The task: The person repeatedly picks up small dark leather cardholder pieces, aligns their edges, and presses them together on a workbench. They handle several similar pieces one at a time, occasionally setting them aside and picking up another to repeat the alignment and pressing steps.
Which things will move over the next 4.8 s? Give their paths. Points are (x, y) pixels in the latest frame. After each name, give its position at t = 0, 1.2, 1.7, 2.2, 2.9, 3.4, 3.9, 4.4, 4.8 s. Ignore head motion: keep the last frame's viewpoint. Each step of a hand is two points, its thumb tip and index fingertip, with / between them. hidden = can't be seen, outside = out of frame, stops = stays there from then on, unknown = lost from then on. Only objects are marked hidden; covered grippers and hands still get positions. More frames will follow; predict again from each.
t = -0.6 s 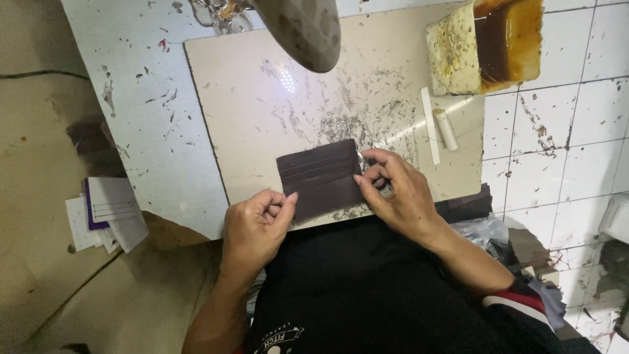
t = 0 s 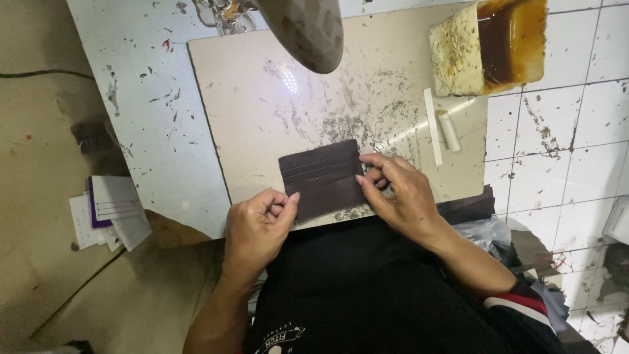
left hand: (296, 200)/(290, 210) (296, 199)/(287, 209) (296, 208)/(274, 211) (300, 209)/(298, 193) (302, 209)/(301, 192) (301, 209)/(298, 191) stops
right hand: (361, 179)/(362, 160) (359, 179)/(357, 164) (372, 177)/(376, 166) (362, 205)/(363, 194) (359, 200)/(359, 188) (363, 206)/(361, 193) stops

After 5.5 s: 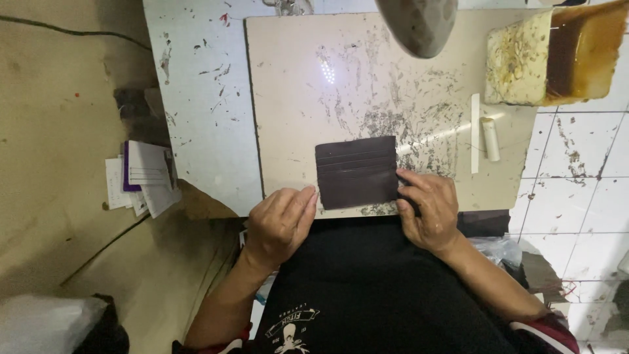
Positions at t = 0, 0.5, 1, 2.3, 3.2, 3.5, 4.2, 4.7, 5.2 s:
dark brown leather cardholder: (357, 172) (356, 171) (358, 171) (358, 174) (379, 201) (360, 189) (356, 196) (359, 203) (374, 213)
left hand: (316, 199)/(316, 189) (326, 194)/(327, 178) (331, 194)/(331, 178) (322, 188)/(319, 173) (381, 235)/(374, 224) (362, 232)/(363, 217) (321, 207)/(301, 173) (340, 223)/(331, 207) (349, 195)/(340, 173)
right hand: (397, 200)/(397, 191) (395, 201)/(393, 191) (390, 200)/(390, 186) (402, 197)/(400, 186) (446, 179)/(437, 172) (421, 179)/(427, 172) (375, 166)/(367, 147) (298, 150)/(282, 82) (388, 212)/(350, 135)

